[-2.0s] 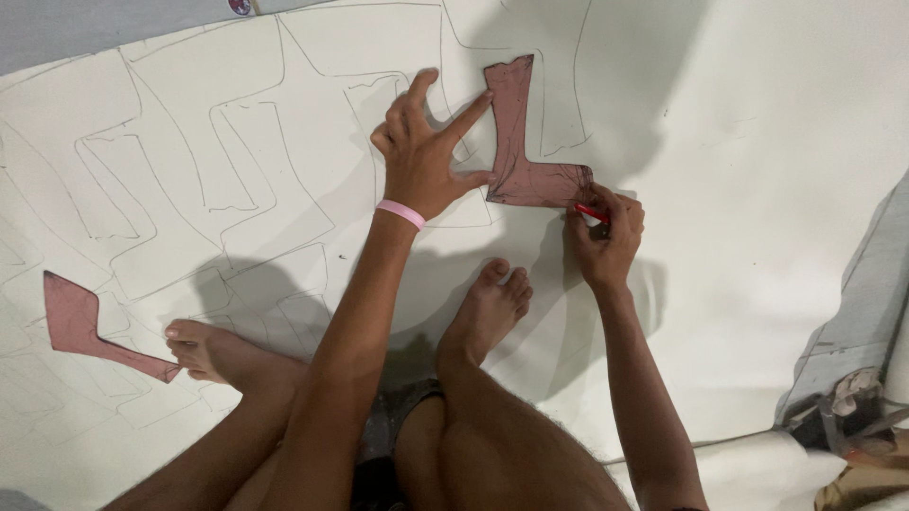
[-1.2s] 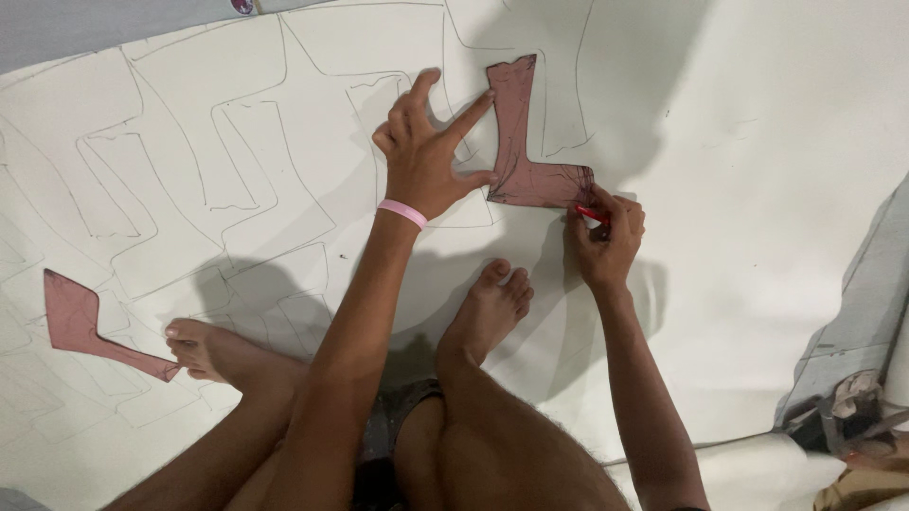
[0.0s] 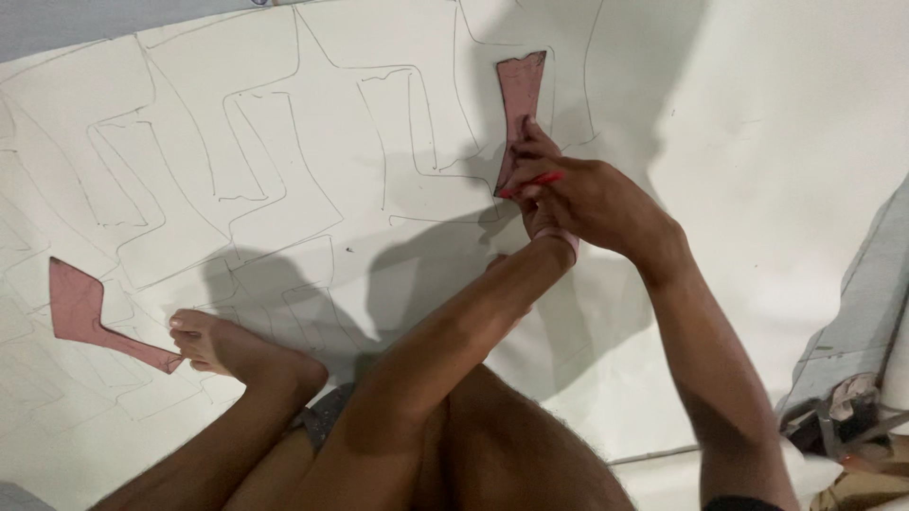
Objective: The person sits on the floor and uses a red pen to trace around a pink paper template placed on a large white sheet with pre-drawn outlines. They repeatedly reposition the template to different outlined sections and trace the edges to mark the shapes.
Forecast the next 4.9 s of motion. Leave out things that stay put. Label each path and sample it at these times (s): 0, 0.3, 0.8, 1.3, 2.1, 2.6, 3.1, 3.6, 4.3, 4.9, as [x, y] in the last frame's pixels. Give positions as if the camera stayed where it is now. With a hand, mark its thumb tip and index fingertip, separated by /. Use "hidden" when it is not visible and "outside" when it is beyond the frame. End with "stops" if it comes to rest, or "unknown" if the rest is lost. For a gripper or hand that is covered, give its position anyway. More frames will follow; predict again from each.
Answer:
pink L-shaped paper template: [518, 139] [518, 133] [519, 151] [528, 147] [517, 155] [515, 152] [505, 155] [499, 150] [551, 185] [551, 185]
red pen: [540, 180] [522, 185] [528, 67] [596, 55] [632, 246] [537, 232] [567, 227] [642, 303] [610, 309] [610, 309]
left hand: [518, 184]/[532, 139] [514, 179]/[532, 131] [507, 185]/[548, 140] [524, 165]/[525, 142] [520, 179]/[531, 178] [499, 180]/[527, 172] [485, 180]/[514, 174] [480, 167]/[511, 148] [782, 299]/[847, 301] [643, 233]/[676, 209]
right hand: [540, 189]/[526, 186] [523, 201]/[517, 194] [522, 81]/[519, 63] [592, 57]/[586, 50] [622, 245]/[619, 228] [519, 231]/[515, 212] [540, 222]/[529, 203] [589, 261]/[575, 243] [899, 459]/outside [676, 312]/[689, 278]

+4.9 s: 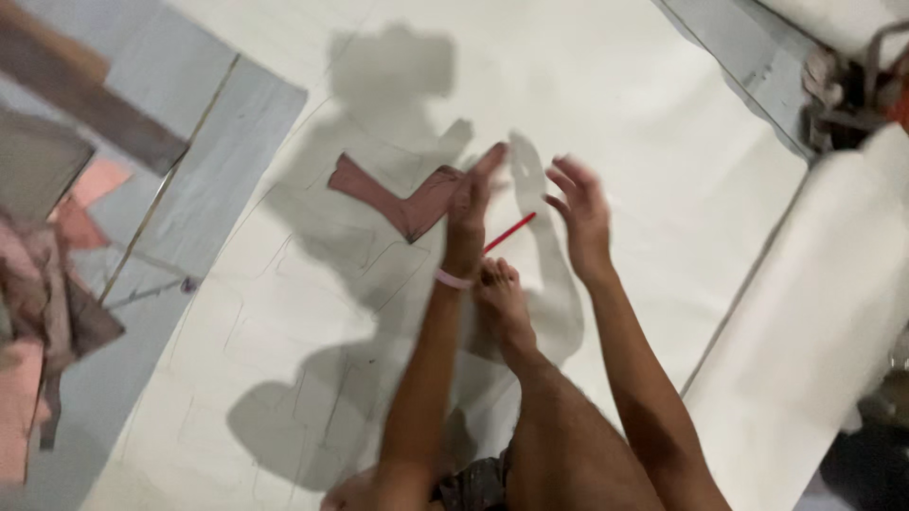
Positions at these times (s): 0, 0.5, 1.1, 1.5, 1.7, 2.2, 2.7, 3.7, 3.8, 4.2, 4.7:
pink L-shaped paper template: [405, 213] [399, 204] [375, 76] [404, 73] [404, 71] [396, 69] [391, 67] [385, 67] stops
red pen: [510, 233] [556, 214] [540, 41] [471, 39] [490, 37] [474, 39] [471, 39] [460, 30] stops
left hand: [477, 177]/[494, 141] [384, 215]/[394, 176] [413, 109]/[390, 105] [405, 149]/[359, 145] [419, 133]/[365, 120] [300, 212]/[284, 209] [437, 124]/[349, 116] [450, 121]/[350, 116] stops
right hand: [578, 184]/[565, 158] [581, 216]/[582, 206] [544, 58]/[545, 43] [479, 53]/[464, 52] [492, 119]/[451, 76] [469, 124]/[435, 81] [472, 123]/[440, 82] [468, 116]/[434, 77] stops

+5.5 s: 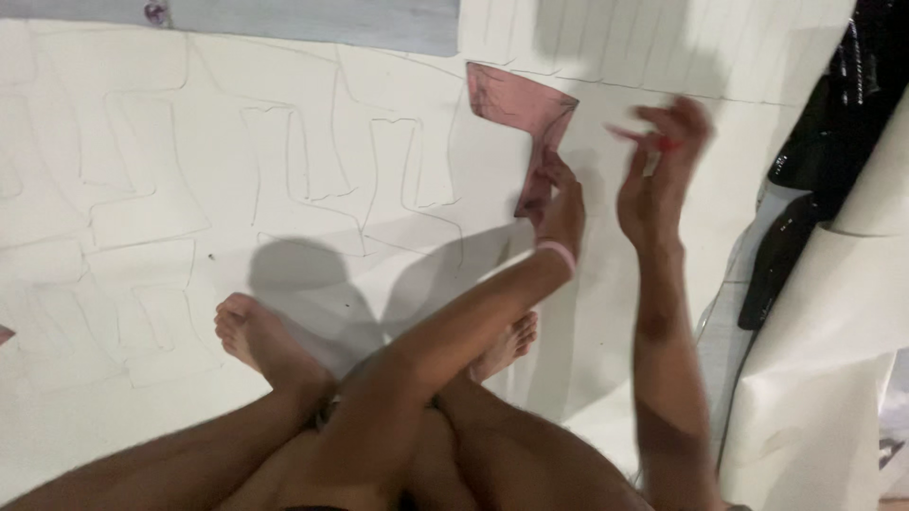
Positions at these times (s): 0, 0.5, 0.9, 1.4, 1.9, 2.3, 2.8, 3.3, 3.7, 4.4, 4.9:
pink L-shaped paper template: [543, 122] [546, 120] [537, 112] [523, 118] [541, 123] [542, 125] [545, 123] [546, 123] [443, 119] [506, 228] [494, 221]
red pen: [643, 138] [536, 203] [552, 143] [491, 50] [623, 108] [627, 154] [577, 195] [549, 241] [607, 257] [580, 256] [560, 265]
left hand: [555, 207]/[558, 169] [547, 214]/[559, 178] [552, 207]/[569, 168] [541, 186]/[551, 154] [527, 197]/[544, 163] [521, 200]/[532, 168] [520, 204]/[530, 171] [519, 205]/[531, 169] [490, 130]/[494, 103] [460, 212]/[459, 172] [471, 232]/[480, 180]
right hand: [631, 145]/[622, 128] [552, 216]/[530, 212] [551, 147]/[548, 142] [500, 61]/[483, 56] [623, 107]/[617, 101] [627, 156]/[614, 139] [581, 203]/[567, 173] [565, 248]/[548, 231] [617, 261]/[608, 249] [545, 274]/[575, 242] [534, 271]/[554, 247]

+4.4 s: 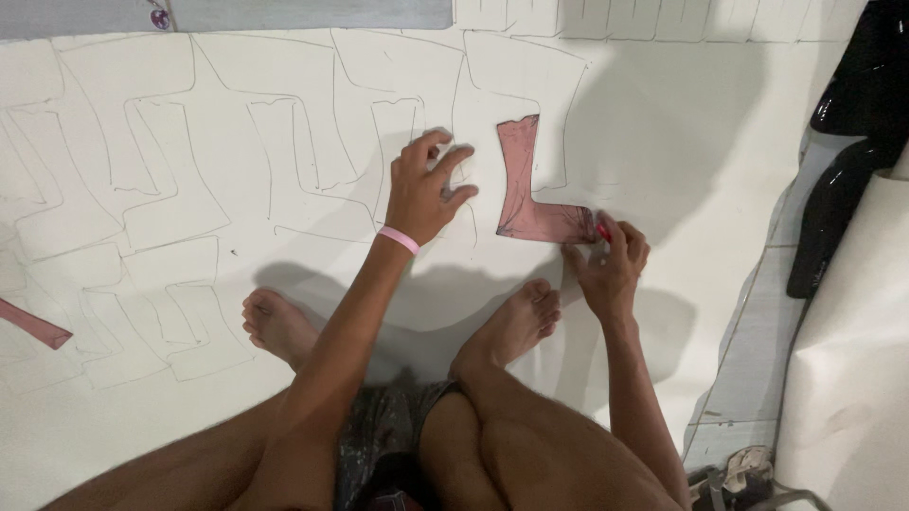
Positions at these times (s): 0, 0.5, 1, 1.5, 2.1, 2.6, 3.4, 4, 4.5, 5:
pink L-shaped paper template: [523, 207] [509, 201] [507, 199] [507, 199] [507, 198] [507, 198] [509, 199] [511, 165] [507, 180] [512, 177]
red pen: [604, 231] [583, 242] [578, 243] [579, 247] [574, 247] [575, 250] [574, 250] [513, 209] [530, 139] [549, 106]
left hand: [473, 193]/[469, 152] [485, 213]/[491, 158] [484, 213]/[490, 158] [483, 211]/[491, 157] [483, 212]/[492, 155] [483, 212]/[493, 154] [486, 225]/[491, 153] [506, 214]/[529, 179] [492, 208]/[530, 173] [533, 186]/[526, 157]
right hand: [568, 253]/[597, 216] [557, 251]/[575, 223] [560, 252]/[571, 224] [556, 249]/[574, 223] [556, 249]/[570, 223] [555, 248]/[571, 221] [556, 245]/[570, 220] [527, 225]/[511, 215] [526, 151]/[511, 134] [551, 109]/[540, 98]

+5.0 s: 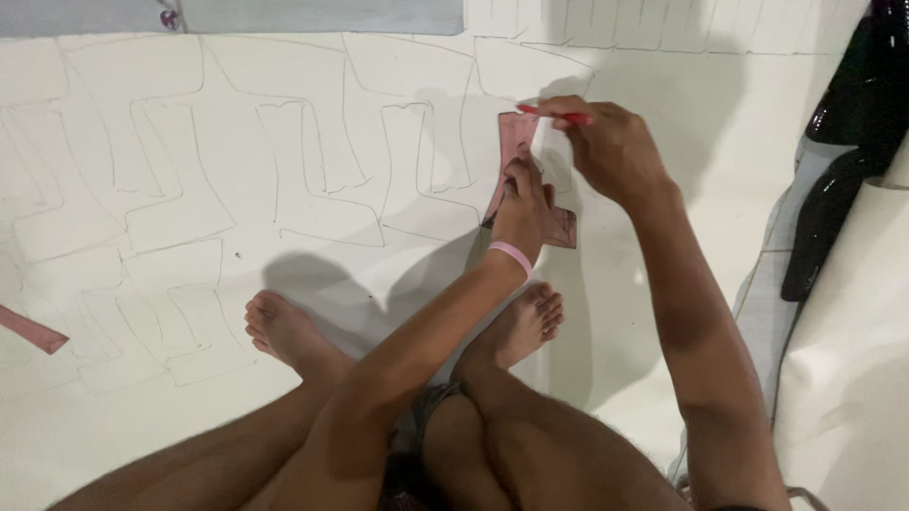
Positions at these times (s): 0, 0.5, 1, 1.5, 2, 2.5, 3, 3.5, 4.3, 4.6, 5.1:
pink L-shaped paper template: [514, 182] [519, 199] [519, 203] [515, 205] [505, 199] [624, 130] [646, 125] [649, 117] [653, 115] stops
red pen: [555, 114] [579, 121] [601, 251] [513, 266] [619, 278] [689, 244] [671, 227] [676, 221] stops
left hand: [535, 191]/[529, 162] [514, 190]/[521, 163] [523, 212]/[523, 215] [499, 204]/[517, 206] [485, 211]/[501, 182] [603, 188]/[587, 160] [587, 177]/[577, 113] [585, 178]/[575, 111] [587, 178]/[580, 112] [588, 180]/[583, 114] [602, 176]/[585, 109]
right hand: [557, 117]/[547, 105] [584, 129]/[576, 116] [603, 268]/[596, 244] [520, 276]/[511, 261] [634, 279]/[621, 269] [676, 237]/[670, 236] [622, 222]/[649, 193] [628, 215]/[651, 187] [636, 208]/[659, 181] stops

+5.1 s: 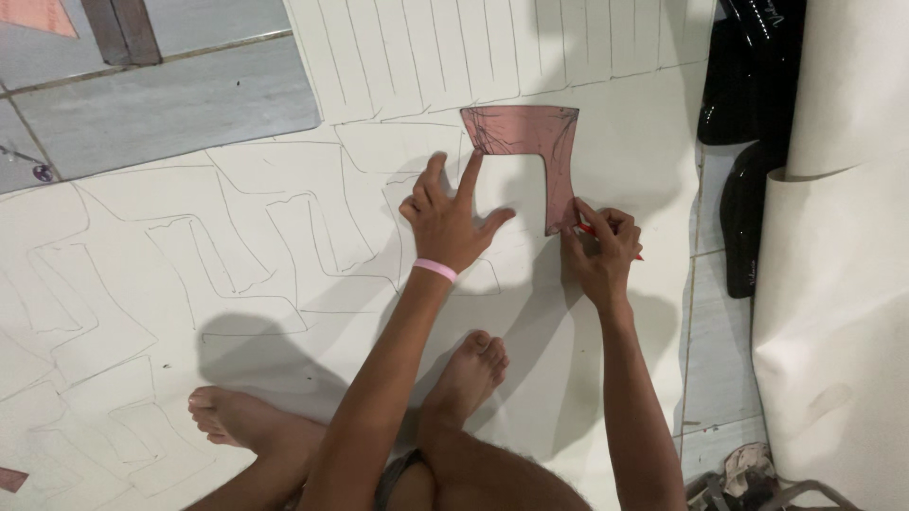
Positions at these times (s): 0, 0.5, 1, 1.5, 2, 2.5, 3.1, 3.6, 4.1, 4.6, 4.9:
pink L-shaped paper template: [554, 145] [554, 142] [556, 143] [558, 141] [509, 117] [513, 123] [507, 134] [549, 137] [549, 144] stops
red pen: [605, 240] [614, 231] [571, 220] [575, 190] [486, 148] [509, 138] [490, 96] [621, 108] [597, 234] [585, 252] [640, 248]
left hand: [513, 214]/[478, 156] [568, 215]/[572, 184] [563, 219]/[571, 196] [564, 216]/[566, 193] [567, 210]/[568, 160] [573, 208]/[572, 161] [564, 214]/[562, 170] [569, 176]/[556, 142] [531, 206]/[537, 190] [533, 200]/[541, 178] [552, 179]/[569, 167]
right hand: [563, 233]/[577, 205] [591, 228]/[596, 196] [578, 229]/[560, 224] [589, 198]/[579, 193] [493, 148]/[482, 137] [523, 161]/[525, 150] [501, 113]/[479, 103] [620, 107]/[615, 104] [604, 236]/[595, 213] [594, 259]/[577, 242] [640, 246]/[631, 236]

